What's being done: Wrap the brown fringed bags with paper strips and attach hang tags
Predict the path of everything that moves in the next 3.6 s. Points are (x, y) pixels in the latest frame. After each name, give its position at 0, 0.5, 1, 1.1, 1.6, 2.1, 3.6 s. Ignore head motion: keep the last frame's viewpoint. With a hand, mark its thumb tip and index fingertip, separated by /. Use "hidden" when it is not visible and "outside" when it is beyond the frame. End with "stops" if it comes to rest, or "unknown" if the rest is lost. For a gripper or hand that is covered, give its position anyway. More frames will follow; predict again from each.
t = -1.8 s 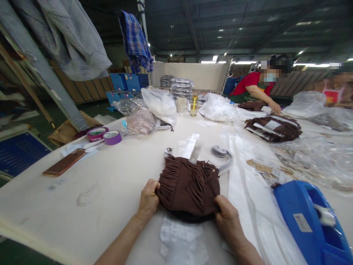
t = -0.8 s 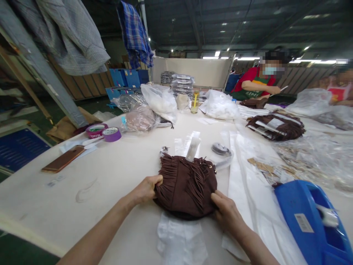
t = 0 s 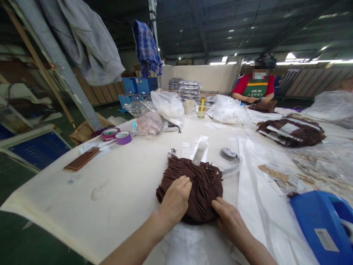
left hand: (181, 193)/(193, 187) (189, 194)/(193, 181) (185, 186)/(187, 179) (186, 189)/(186, 178) (189, 197)/(191, 183) (185, 196)/(189, 183) (187, 227)/(194, 208)
right hand: (222, 217)/(213, 216) (195, 228)/(184, 224) (186, 224)/(180, 210) (185, 216)/(181, 202) (224, 196)/(225, 186) (201, 179)/(201, 175) (203, 228)/(192, 213)

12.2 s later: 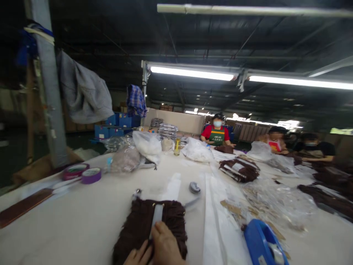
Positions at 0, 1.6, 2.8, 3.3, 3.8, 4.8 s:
brown fringed bag: (152, 232) (157, 233) (154, 211) (154, 225) (154, 228) (154, 233)
left hand: (154, 253)/(162, 246) (174, 201)/(169, 205) (171, 185)/(167, 196) unknown
right hand: (155, 237)/(152, 226) (194, 181)/(196, 186) unknown

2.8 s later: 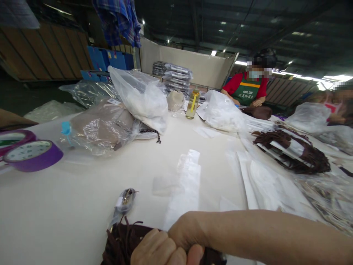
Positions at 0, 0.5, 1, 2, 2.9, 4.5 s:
brown fringed bag: (149, 247) (152, 248) (154, 251) (156, 256) (164, 262) (161, 239)

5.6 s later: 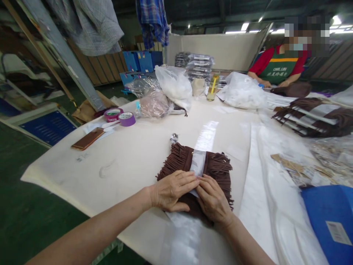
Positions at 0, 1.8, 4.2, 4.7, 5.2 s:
brown fringed bag: (196, 175) (204, 168) (186, 169) (193, 169) (200, 169)

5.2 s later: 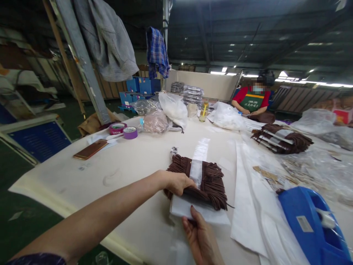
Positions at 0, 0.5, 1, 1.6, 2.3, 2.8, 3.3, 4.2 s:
long translucent paper strip: (181, 239) (181, 239) (181, 239) (181, 239) (186, 237) (186, 230) (195, 221) hidden
white padding sheet: (199, 211) (202, 202) (206, 204) (203, 203) (203, 203) (203, 203) hidden hidden
left hand: (177, 192)/(196, 195) (180, 199)/(198, 195) (183, 211)/(197, 191) (186, 208)/(197, 193) (187, 207)/(197, 193) (190, 207)/(199, 191) (191, 206)/(199, 192) (195, 217)/(198, 192)
right hand: (191, 205)/(193, 206) (191, 203)/(192, 205) (190, 206)/(190, 206) (197, 231)/(194, 225) (195, 230)/(190, 220) (196, 230)/(186, 228) (207, 219)/(197, 216) unknown

